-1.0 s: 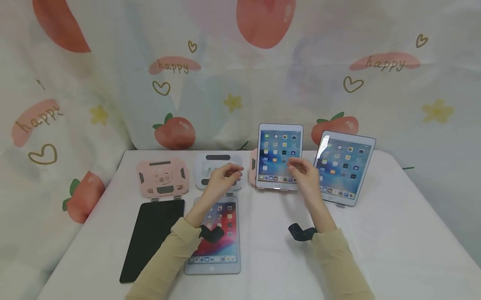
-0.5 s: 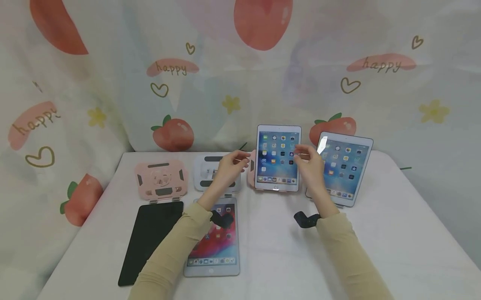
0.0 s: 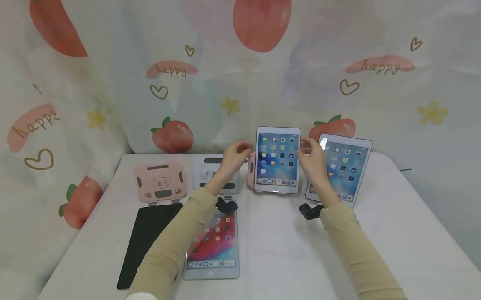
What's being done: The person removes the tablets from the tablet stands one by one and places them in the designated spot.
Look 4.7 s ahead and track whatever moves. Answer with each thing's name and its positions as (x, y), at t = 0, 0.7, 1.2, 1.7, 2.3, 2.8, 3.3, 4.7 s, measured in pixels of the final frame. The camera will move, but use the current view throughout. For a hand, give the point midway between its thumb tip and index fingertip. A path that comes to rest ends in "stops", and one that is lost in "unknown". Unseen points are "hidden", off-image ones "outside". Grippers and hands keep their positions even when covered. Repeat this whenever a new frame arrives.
white tablet with blue screen: (277, 160) (277, 160) (277, 160) (277, 160) (277, 160) (275, 160) (275, 160) (276, 189)
left hand: (260, 148) (262, 138) (264, 137) (265, 137) (263, 137) (262, 137) (262, 137) (260, 163)
right hand: (309, 144) (307, 140) (307, 139) (310, 139) (310, 139) (310, 138) (311, 139) (314, 165)

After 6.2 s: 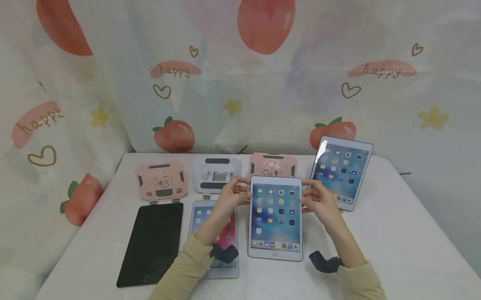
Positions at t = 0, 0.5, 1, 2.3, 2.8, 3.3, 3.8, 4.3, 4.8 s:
white tablet with blue screen: (276, 218) (275, 224) (275, 232) (275, 237) stops
left hand: (260, 187) (260, 192) (260, 200) (259, 204) (258, 202) (259, 201) (262, 200) (271, 199) (287, 192)
right hand: (309, 188) (307, 194) (304, 201) (302, 207) (303, 206) (303, 206) (305, 204) (308, 200) (321, 191)

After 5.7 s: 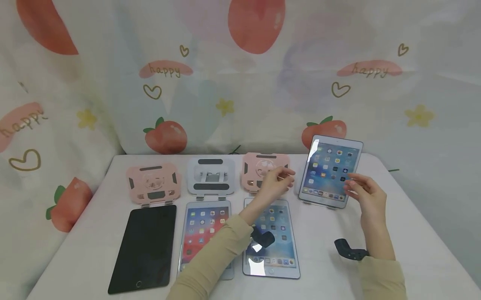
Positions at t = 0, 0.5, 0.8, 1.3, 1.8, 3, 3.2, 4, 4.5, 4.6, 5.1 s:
white tablet with blue screen: (331, 172) (331, 172) (331, 172) (331, 172) (331, 172) (332, 172) (333, 172) (340, 176) (344, 185) (345, 187) (345, 201)
left hand: (301, 176) (310, 163) (314, 153) (316, 149) (317, 148) (318, 149) (319, 150) (324, 154) (328, 162) (328, 163) (327, 175)
right hand: (357, 176) (369, 168) (371, 162) (369, 158) (367, 158) (370, 160) (370, 160) (378, 162) (383, 170) (384, 172) (384, 183)

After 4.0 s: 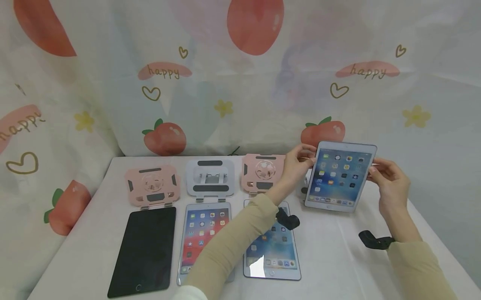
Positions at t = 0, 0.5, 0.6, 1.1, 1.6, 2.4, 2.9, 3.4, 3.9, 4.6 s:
white tablet with blue screen: (340, 177) (344, 185) (345, 187) (345, 201) (343, 215) (339, 234) (339, 241) (338, 246) stops
left hand: (323, 155) (327, 162) (328, 164) (327, 176) (323, 187) (318, 204) (315, 211) (314, 215) (313, 220) (310, 224)
right hand: (377, 162) (382, 170) (383, 172) (384, 183) (380, 195) (369, 210) (365, 215) (364, 220) (363, 222) (361, 223)

